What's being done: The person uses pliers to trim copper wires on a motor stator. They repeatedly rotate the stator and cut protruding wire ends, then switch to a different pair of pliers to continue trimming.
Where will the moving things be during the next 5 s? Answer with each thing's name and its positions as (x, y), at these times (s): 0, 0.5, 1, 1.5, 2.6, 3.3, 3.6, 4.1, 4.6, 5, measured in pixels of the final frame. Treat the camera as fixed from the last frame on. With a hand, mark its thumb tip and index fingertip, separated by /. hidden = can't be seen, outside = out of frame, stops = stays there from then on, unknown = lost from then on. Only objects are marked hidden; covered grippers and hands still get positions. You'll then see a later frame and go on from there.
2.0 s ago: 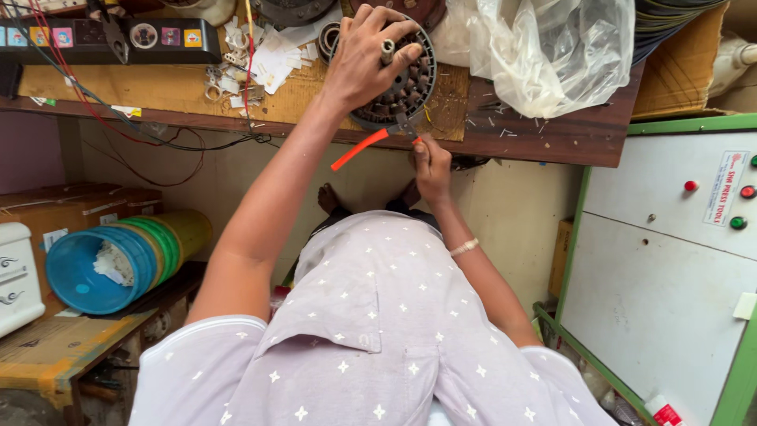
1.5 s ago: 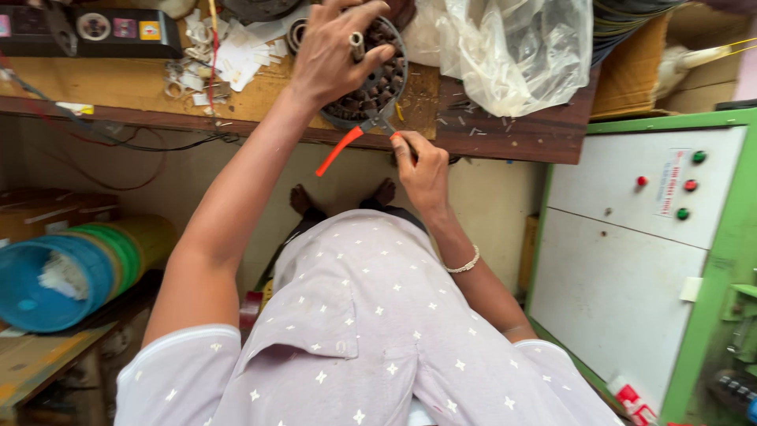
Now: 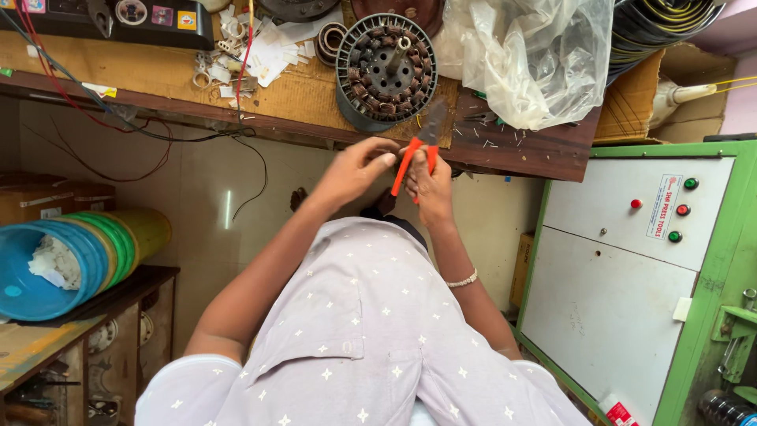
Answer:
orange-handled cutting pliers: (425, 143) (438, 140) (413, 139) (396, 133) (403, 134) (409, 143) (411, 142) (412, 139) (444, 142) (438, 145)
left hand: (395, 157)/(400, 145) (429, 172)/(431, 157) (373, 126)/(364, 96) (410, 44)/(386, 24) (409, 63)/(392, 31) (397, 191)/(385, 209) (393, 197)/(376, 207) (376, 167)/(377, 161) (410, 158)/(413, 146) (397, 161)/(403, 142)
right hand: (420, 148)/(403, 150) (445, 151)/(442, 134) (437, 158)/(422, 144) (420, 146)/(412, 159) (424, 150)/(417, 145) (423, 152)/(416, 142) (422, 148)/(384, 167) (401, 155)/(402, 165) (445, 142)/(420, 145) (446, 156)/(445, 155)

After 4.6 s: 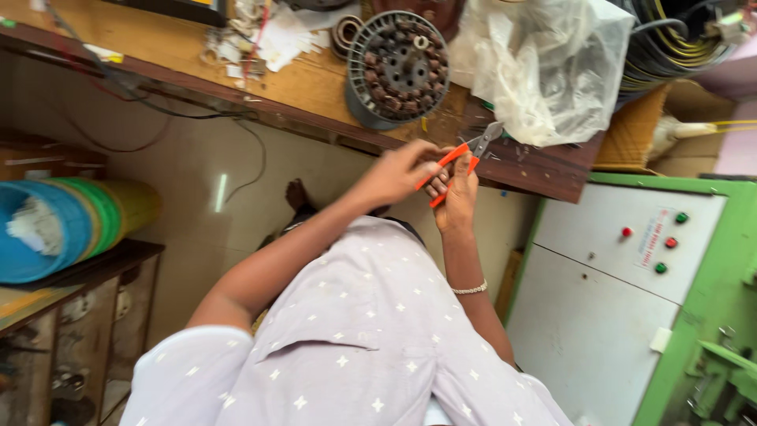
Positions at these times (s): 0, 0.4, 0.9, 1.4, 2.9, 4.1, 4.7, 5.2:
orange-handled cutting pliers: (470, 153) (464, 155) (427, 139) (417, 144) (411, 146) (477, 163) (415, 148) (405, 143)
left hand: (435, 164)/(440, 152) (421, 165)/(429, 148) (431, 67)/(414, 19) (441, 69)/(435, 47) (381, 184)/(362, 193) (439, 179)/(444, 172) (407, 72)/(407, 25) (436, 67)/(436, 40)
right hand: (470, 153)/(444, 153) (470, 167)/(468, 166) (447, 156)/(440, 145) (439, 153)/(430, 149) (423, 154)/(381, 163) (478, 174)/(464, 178) (429, 159)/(416, 149) (422, 149)/(416, 157)

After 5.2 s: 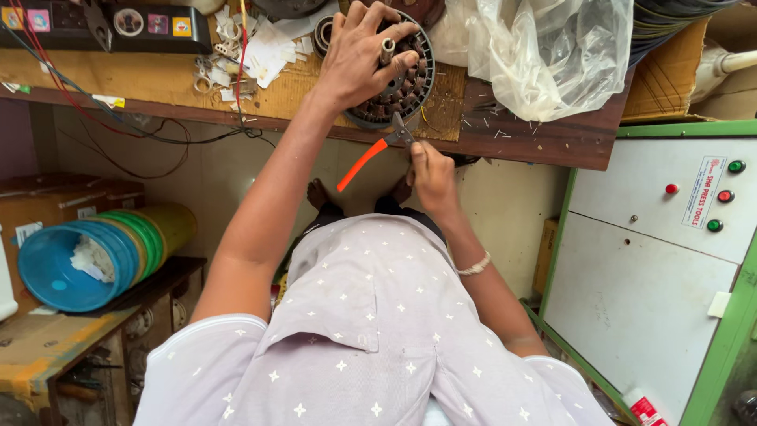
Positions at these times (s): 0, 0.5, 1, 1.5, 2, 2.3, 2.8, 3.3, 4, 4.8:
orange-handled cutting pliers: (399, 140) (407, 145) (404, 141) (414, 137) (403, 148) (403, 144) (390, 136) (404, 139) (434, 144) (410, 147)
left hand: (415, 59)/(411, 29) (420, 64)/(418, 35) (420, 57)/(416, 31) (424, 67)/(420, 39) (424, 62)/(419, 36) (426, 59)/(422, 38) (345, 82)/(344, 73) (381, 194)/(367, 194) (379, 161)/(381, 155) (371, 153)/(365, 131)
right hand: (417, 144)/(413, 152) (421, 149)/(423, 163) (422, 145)/(417, 162) (435, 147)/(416, 160) (423, 147)/(407, 171) (416, 145)/(409, 163) (409, 156)/(395, 148) (416, 146)/(375, 162) (429, 147)/(422, 144) (429, 162)/(415, 151)

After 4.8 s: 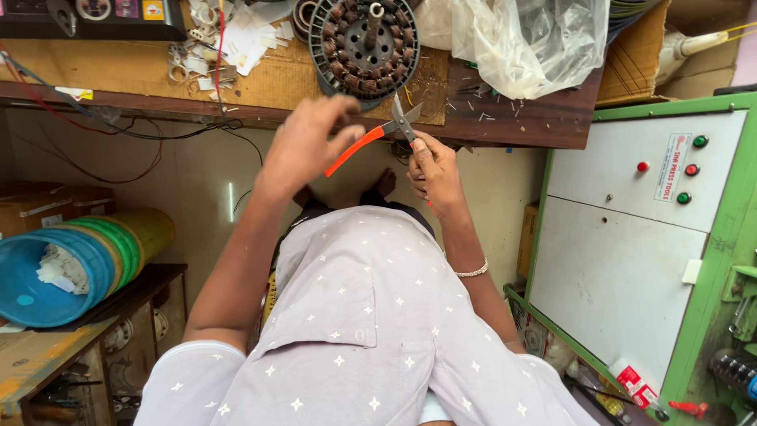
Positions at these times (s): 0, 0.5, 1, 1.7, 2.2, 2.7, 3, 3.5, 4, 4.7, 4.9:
orange-handled cutting pliers: (399, 128) (386, 112) (372, 118) (381, 114) (386, 117) (394, 112) (440, 120) (437, 122) (392, 123) (387, 120) (386, 126)
copper-wound motor stator with shaft: (365, 44) (357, 38) (355, 48) (370, 42) (370, 42) (370, 42) (370, 42) (370, 42) (368, 47) (376, 59) (380, 56)
left hand: (360, 133)/(352, 111) (394, 17)/outside (392, 19)/outside (331, 119)/(326, 120) (347, 153)/(340, 165) (355, 148)/(352, 140) (392, 141)/(399, 128) (400, 143)/(403, 123) (372, 59)/outside (405, 38)/(399, 19) (414, 48)/(421, 28)
right hand: (418, 142)/(403, 132) (410, 120)/(395, 119) (385, 119)/(381, 108) (395, 144)/(389, 120) (393, 133)/(363, 143) (390, 126)/(402, 121) (437, 124)/(412, 127) (443, 135)/(438, 135) (407, 135)/(400, 129) (397, 123)/(400, 108) (396, 131)/(397, 116)

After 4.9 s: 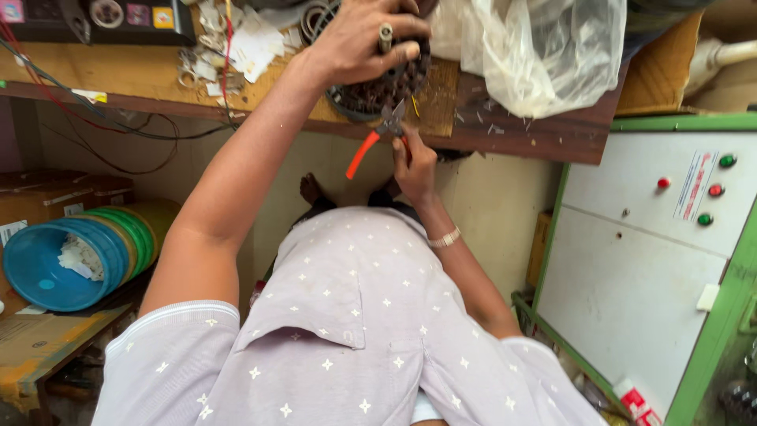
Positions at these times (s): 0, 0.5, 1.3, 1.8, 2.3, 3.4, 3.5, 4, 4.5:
orange-handled cutting pliers: (387, 130) (379, 123) (391, 133) (439, 126) (441, 122) (393, 120) (388, 117) (387, 128) (378, 122)
copper-wound motor stator with shaft: (380, 62) (376, 50) (376, 50) (376, 50) (376, 50) (381, 49) (381, 45) (376, 52) (375, 50)
left hand: (415, 53)/(424, 33) (316, 65)/(313, 55) (352, 182)/(334, 196) (374, 149)/(379, 141) (422, 155)/(428, 151) (407, 31)/outside (401, 31)/outside (397, 38)/(417, 9) (400, 35)/outside
right hand: (397, 136)/(399, 120) (401, 131)/(392, 118) (380, 149)/(373, 162) (430, 136)/(416, 138) (442, 132)/(428, 140) (416, 136)/(406, 125) (414, 132)/(405, 128) (404, 139)/(401, 131) (398, 132)/(390, 131)

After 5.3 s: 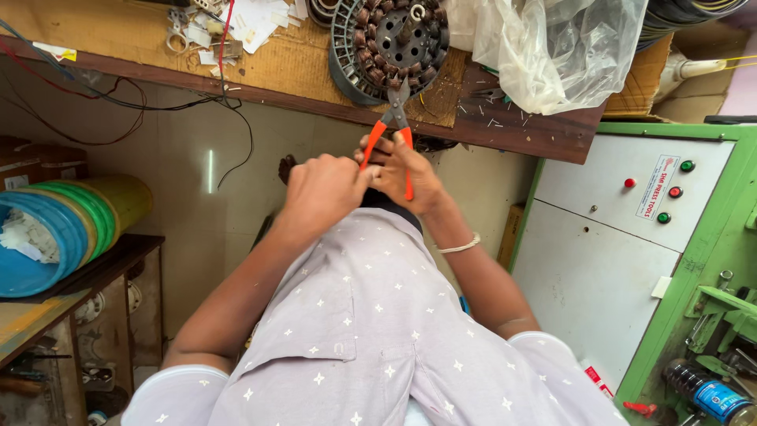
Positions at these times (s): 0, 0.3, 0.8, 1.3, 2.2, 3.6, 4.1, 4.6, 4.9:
orange-handled cutting pliers: (394, 122) (386, 120) (429, 130) (422, 135) (385, 126) (377, 126) (373, 113) (380, 123) (380, 117)
copper-wound motor stator with shaft: (395, 41) (395, 41) (395, 41) (395, 41) (371, 42) (378, 56) (376, 34) stops
left hand: (371, 174)/(352, 183) (342, 156)/(339, 148) (385, 141)/(389, 134) (393, 155)/(395, 141) (407, 33)/outside (408, 40)/(427, 33) (314, 122)/(299, 105) (347, 179)/(328, 186) (316, 163)/(319, 154)
right hand: (402, 133)/(367, 140) (370, 141)/(368, 150) (421, 136)/(400, 137) (435, 144)/(416, 151) (407, 131)/(383, 147) (399, 134)/(399, 132) (391, 156)/(382, 128) (392, 136)/(349, 144) (366, 132)/(359, 151)

